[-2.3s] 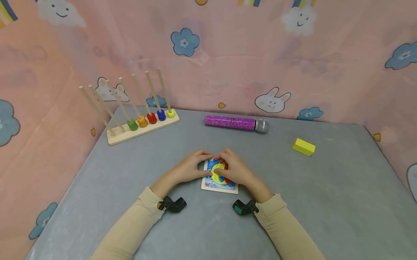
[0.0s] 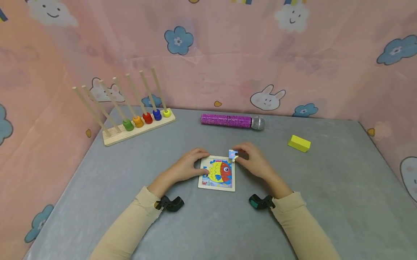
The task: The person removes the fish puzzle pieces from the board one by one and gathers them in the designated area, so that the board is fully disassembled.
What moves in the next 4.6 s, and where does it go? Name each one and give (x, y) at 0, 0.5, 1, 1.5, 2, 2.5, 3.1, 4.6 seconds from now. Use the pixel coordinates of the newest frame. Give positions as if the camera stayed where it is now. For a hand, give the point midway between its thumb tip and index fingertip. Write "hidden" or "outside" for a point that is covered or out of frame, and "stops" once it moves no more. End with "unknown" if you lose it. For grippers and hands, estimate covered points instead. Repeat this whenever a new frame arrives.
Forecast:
blue corner puzzle piece with yellow patch: (233, 155) (255, 154) stops
right hand: (239, 153) (262, 152) (263, 153) (263, 153) (264, 153) (264, 151) (248, 154) (223, 164)

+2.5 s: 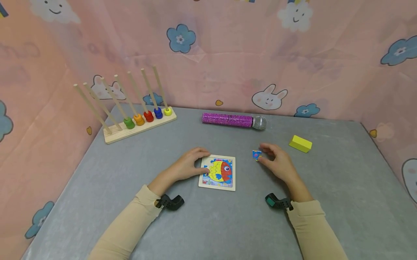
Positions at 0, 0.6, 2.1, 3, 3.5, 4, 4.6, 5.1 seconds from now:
right hand: (265, 151) (249, 153) (223, 163) stops

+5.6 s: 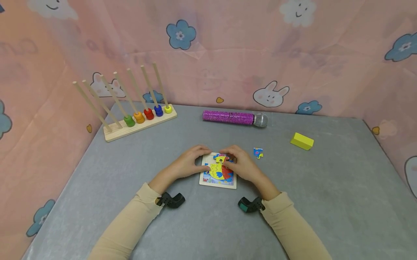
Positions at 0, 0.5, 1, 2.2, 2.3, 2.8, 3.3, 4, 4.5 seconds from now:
yellow, red and blue edge puzzle piece: (220, 158) (244, 151) (271, 152) (276, 154) stops
right hand: (227, 157) (250, 151) (276, 150) (282, 153) (282, 153) (283, 152) (274, 151) (245, 157) (234, 162)

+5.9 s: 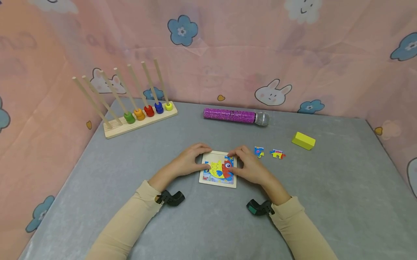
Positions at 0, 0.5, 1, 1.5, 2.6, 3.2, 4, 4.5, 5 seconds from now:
blue and red corner puzzle piece with fish eye: (229, 160) (229, 160) (230, 159) (231, 158) (287, 156) (296, 157) stops
right hand: (233, 162) (234, 161) (235, 159) (237, 158) (292, 154) (301, 157) (301, 154) (278, 154) (244, 159)

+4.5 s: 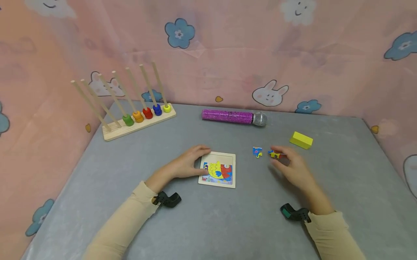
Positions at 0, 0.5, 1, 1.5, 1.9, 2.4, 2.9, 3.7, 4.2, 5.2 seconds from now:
yellow and blue fish tail puzzle piece: (209, 167) (209, 167) (209, 167) (209, 167) (208, 167) (209, 168) (210, 167) (209, 167) (221, 160) (259, 166)
right hand: (276, 154) (243, 159) (217, 163) (213, 168) (213, 168) (213, 168) (214, 168) (214, 166) (225, 160) (263, 165)

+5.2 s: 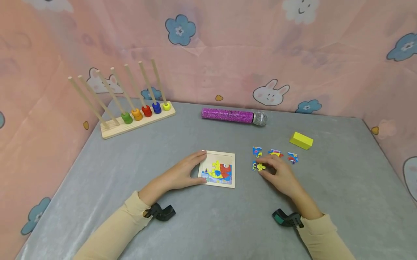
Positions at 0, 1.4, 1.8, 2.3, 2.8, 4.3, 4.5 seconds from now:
yellow fish body puzzle piece with blue fin: (217, 169) (217, 169) (217, 169) (217, 169) (217, 168) (230, 163) (242, 164)
right hand: (263, 165) (248, 164) (231, 165) (223, 166) (223, 167) (237, 161) (248, 162)

